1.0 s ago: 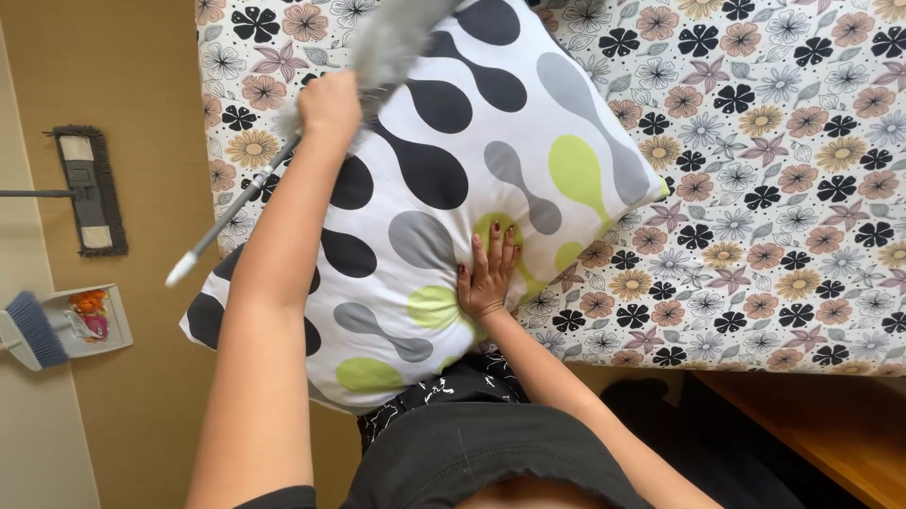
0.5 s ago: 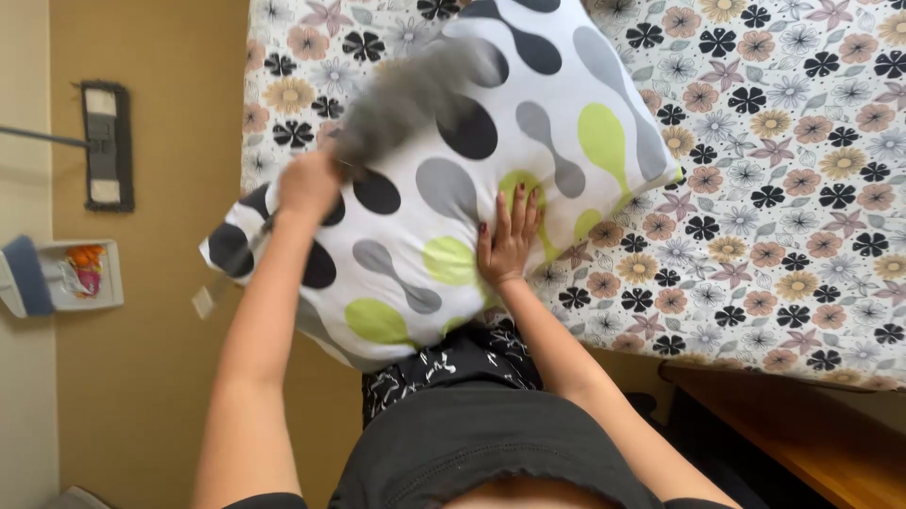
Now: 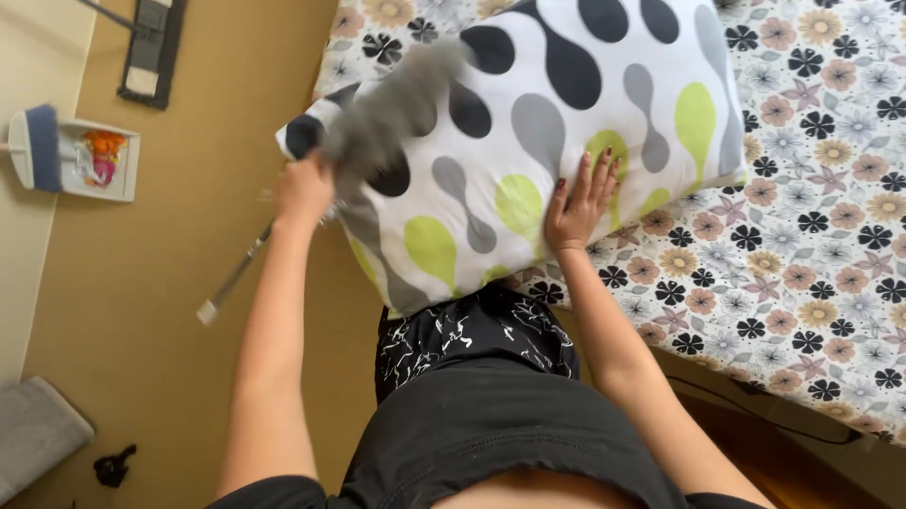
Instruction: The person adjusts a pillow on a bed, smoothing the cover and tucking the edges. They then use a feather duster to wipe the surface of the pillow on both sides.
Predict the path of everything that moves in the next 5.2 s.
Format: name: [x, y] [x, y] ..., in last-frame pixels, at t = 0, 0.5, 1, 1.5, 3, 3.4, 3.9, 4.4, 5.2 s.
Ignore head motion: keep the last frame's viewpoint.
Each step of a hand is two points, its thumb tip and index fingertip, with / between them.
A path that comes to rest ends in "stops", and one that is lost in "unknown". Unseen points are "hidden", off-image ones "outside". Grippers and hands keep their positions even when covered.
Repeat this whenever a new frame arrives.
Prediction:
gray feather duster: [361, 139] [385, 239] [316, 183] [587, 172] [649, 146] [749, 162] [621, 127] [637, 117] [560, 151]
white pillow with black, gray and green pattern: [527, 141] [522, 176] [494, 206] [494, 206] [551, 127] [554, 124] [545, 128] [550, 131] [526, 132]
left hand: [337, 171]/[333, 164] [350, 260]/[349, 247] [312, 219]/[312, 202] [450, 257]/[487, 206] [498, 188]/[454, 143] [516, 196]/[484, 154] [511, 200]/[480, 165] [512, 204]/[483, 163] [384, 268]/[364, 260]
right hand: [565, 183]/[589, 154] [584, 194]/[607, 169] [531, 221]/[537, 201] [582, 193]/[590, 171] [649, 198]/[654, 186] [716, 192]/[724, 186] [664, 163]/[657, 150] [679, 164]/[674, 148] [566, 210]/[564, 190]

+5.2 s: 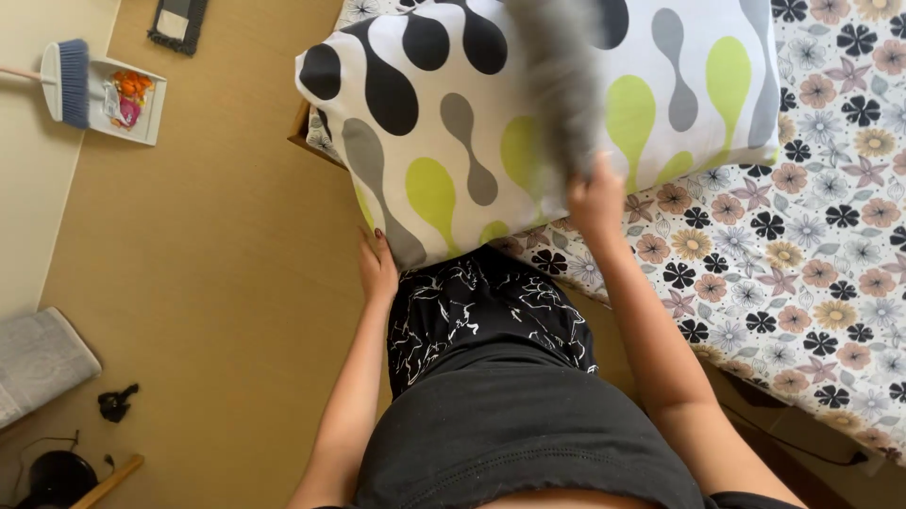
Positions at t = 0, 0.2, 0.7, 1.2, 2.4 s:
gray feather duster: [572, 120] [485, 157] [481, 92] [500, 101] [703, 215]
white pillow with black, gray and green pattern: [538, 99] [547, 92] [566, 99] [576, 106] [538, 102]
left hand: [380, 233]/[361, 224] [389, 228]/[396, 226] [408, 263]/[416, 270] [414, 272]/[415, 286] [435, 157]/[419, 121]
right hand: [573, 185]/[573, 163] [518, 210]/[521, 199] [485, 156]/[490, 113] [505, 163]/[512, 113] [657, 240]/[672, 238]

